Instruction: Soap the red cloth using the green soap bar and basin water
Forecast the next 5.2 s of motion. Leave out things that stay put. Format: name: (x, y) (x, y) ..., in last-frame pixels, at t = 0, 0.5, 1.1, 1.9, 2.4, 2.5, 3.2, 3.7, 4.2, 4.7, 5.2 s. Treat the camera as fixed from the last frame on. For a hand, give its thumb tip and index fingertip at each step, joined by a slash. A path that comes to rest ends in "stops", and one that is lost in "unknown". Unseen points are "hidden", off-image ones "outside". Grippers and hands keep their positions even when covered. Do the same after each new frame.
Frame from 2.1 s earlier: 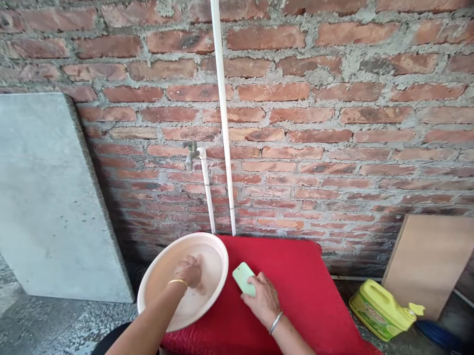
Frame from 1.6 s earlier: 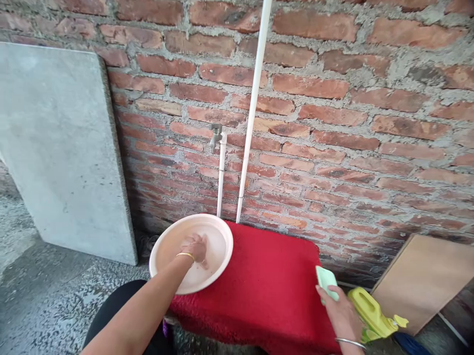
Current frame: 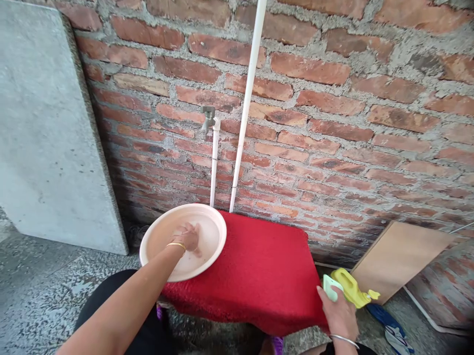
green soap bar: (333, 288) (254, 286) (279, 275) (260, 277) (248, 254) (261, 261) (272, 249) (253, 223) (247, 233) (286, 268) (271, 268)
left hand: (204, 261)/(198, 224) (198, 258)/(196, 225) (200, 253)/(200, 234) (252, 289)/(263, 265) (251, 271)/(246, 250) (261, 277)/(256, 254) (272, 259)/(267, 244) (259, 232)/(252, 225) (253, 242)/(247, 233) (288, 284)/(281, 263) (273, 286)/(266, 264)
right hand: (319, 281)/(327, 283) (251, 300)/(252, 284) (277, 285)/(275, 273) (293, 274)/(296, 270) (314, 275)/(317, 279) stops

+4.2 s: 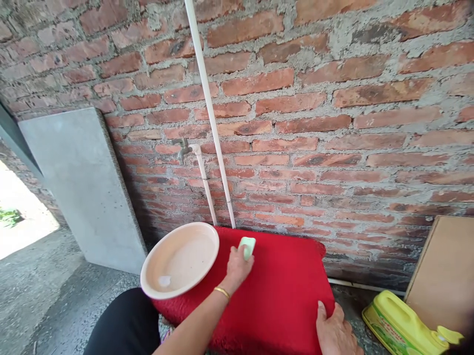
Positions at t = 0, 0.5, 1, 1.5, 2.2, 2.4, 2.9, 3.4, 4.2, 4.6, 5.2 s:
green soap bar: (246, 248) (290, 288) (273, 289) (235, 272) (230, 290) (270, 321) (245, 295) (228, 271) (252, 277) (269, 282) (256, 271)
left hand: (252, 258)/(248, 248) (291, 308)/(286, 282) (275, 311)/(268, 283) (240, 287)/(235, 269) (233, 308)/(228, 284) (270, 349)/(262, 306) (245, 318)/(240, 289) (232, 284)/(227, 267) (257, 294)/(251, 274) (272, 303)/(266, 280) (259, 288)/(254, 269)

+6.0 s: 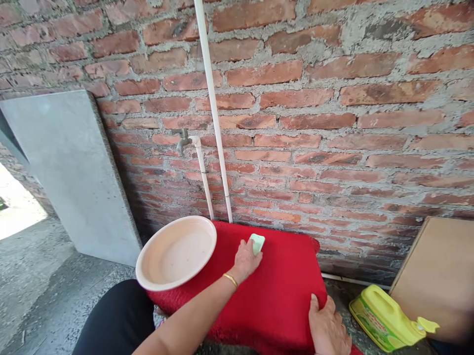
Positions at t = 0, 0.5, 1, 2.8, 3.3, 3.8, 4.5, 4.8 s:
green soap bar: (256, 245) (270, 242) (297, 263) (248, 250) (234, 232) (230, 250) (244, 252) (281, 283)
left hand: (261, 256)/(255, 244) (273, 254)/(268, 243) (299, 274)/(293, 256) (253, 262)/(249, 249) (241, 239)/(235, 232) (234, 258)/(230, 249) (248, 262)/(244, 249) (282, 298)/(274, 272)

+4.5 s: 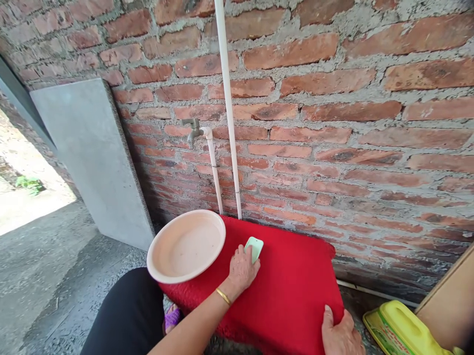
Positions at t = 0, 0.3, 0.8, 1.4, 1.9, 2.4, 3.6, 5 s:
green soap bar: (253, 250) (292, 289) (256, 270) (252, 277) (261, 288) (270, 277) (292, 271) (218, 276)
left hand: (257, 261)/(253, 248) (292, 305)/(284, 275) (258, 287)/(253, 266) (254, 296)/(250, 273) (262, 308)/(258, 281) (274, 298)/(268, 272) (299, 292)/(290, 266) (219, 294)/(218, 273)

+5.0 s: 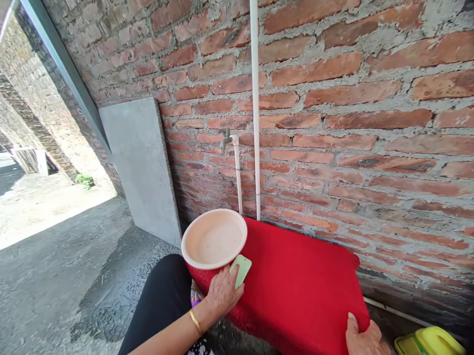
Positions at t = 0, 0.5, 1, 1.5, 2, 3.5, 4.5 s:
green soap bar: (239, 271) (249, 262) (271, 268) (319, 324) (293, 309) (285, 253) (301, 253)
left hand: (241, 287)/(239, 268) (253, 277)/(250, 260) (275, 286)/(269, 266) (319, 350)/(310, 309) (291, 333)/(286, 298) (290, 267)/(284, 252) (305, 267)/(297, 252)

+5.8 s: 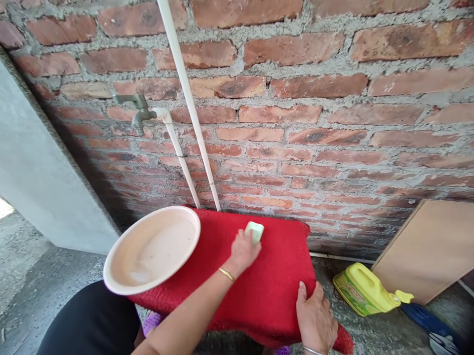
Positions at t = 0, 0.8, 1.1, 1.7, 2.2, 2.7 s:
green soap bar: (253, 234) (269, 262) (219, 237) (230, 233) (262, 241) (271, 240)
left hand: (258, 246)/(252, 235) (268, 276)/(263, 255) (226, 246)/(221, 234) (236, 243)/(231, 232) (265, 255)/(259, 239) (273, 255)/(268, 239)

